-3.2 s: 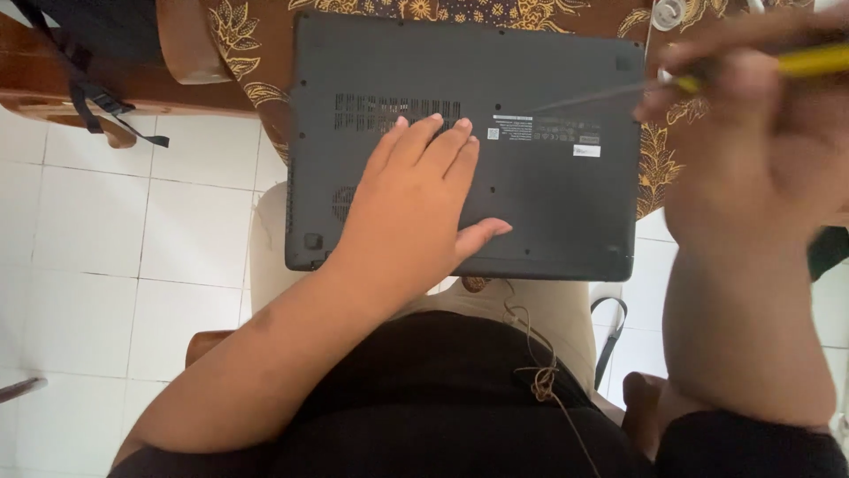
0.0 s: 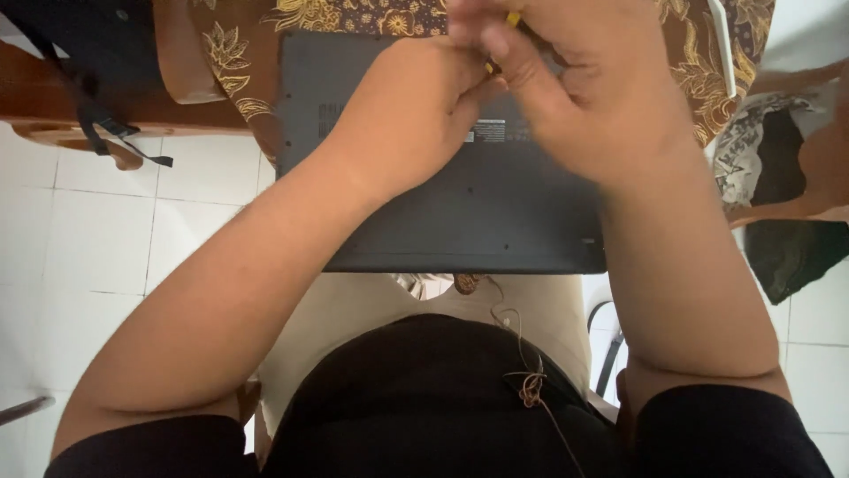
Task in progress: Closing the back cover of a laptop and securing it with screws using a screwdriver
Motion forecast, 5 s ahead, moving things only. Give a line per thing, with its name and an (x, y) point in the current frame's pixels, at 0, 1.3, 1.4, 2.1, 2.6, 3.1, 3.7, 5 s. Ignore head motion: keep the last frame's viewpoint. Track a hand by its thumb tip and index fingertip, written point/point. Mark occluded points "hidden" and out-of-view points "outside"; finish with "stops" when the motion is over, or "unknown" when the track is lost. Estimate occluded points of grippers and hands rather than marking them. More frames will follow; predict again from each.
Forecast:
black laptop: (444, 153) (446, 156) (441, 156) (418, 140) (436, 128) (444, 120) stops
yellow and black screwdriver: (499, 53) hidden hidden hidden hidden hidden hidden (668, 307)
left hand: (483, 83)/(467, 104) (443, 269)/(487, 182) (431, 281)/(484, 185) (338, 260)/(391, 148) (383, 134)/(417, 97) (386, 112)/(429, 77) (398, 95)/(419, 51) (468, 237)/(476, 250)
right hand: (494, 29)/(468, 28) (809, 82)/outside (785, 26)/outside (643, 31)/(655, 40) (628, 25)/(661, 20) (643, 31)/(668, 28) (658, 32)/(685, 35) (722, 382)/(674, 336)

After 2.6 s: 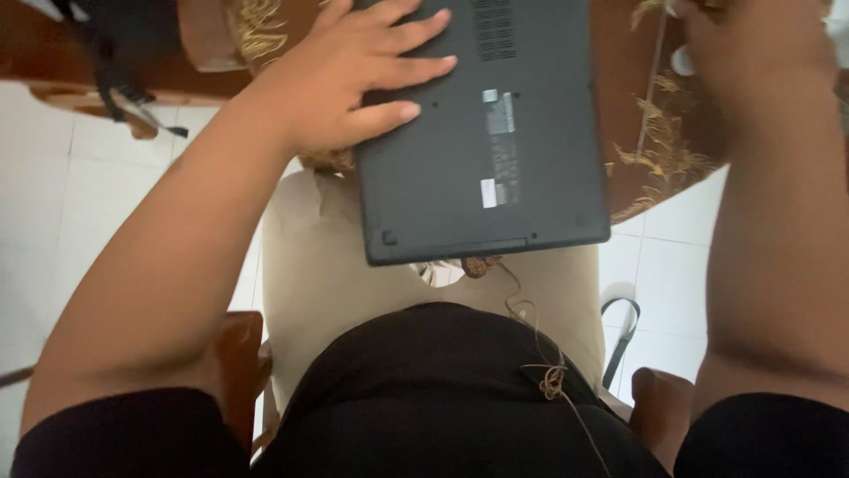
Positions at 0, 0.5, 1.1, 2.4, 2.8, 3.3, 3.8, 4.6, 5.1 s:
yellow and black screwdriver: hidden hidden hidden (716, 306) (728, 311) (718, 305) (711, 301) (739, 244) (813, 227)
tiny screw: hidden hidden hidden hidden (499, 219) (507, 220) (503, 215) (515, 211) (616, 227)
left hand: (413, 105)/(451, 66) (418, 81)/(465, 46) (434, 62)/(459, 14) (506, 219)/(512, 233) (492, 206)/(495, 223) (493, 208)/(500, 221) (486, 202)/(494, 213) (485, 203)/(514, 194) (550, 228)/(577, 224)
right hand: (681, 0)/outside (698, 7)/(725, 6) (717, 9)/(748, 13) (780, 390)/(716, 337) (832, 387)/(736, 303) (826, 391)/(756, 320) (809, 375)/(738, 303) (836, 282)/(762, 229) outside/(804, 212)

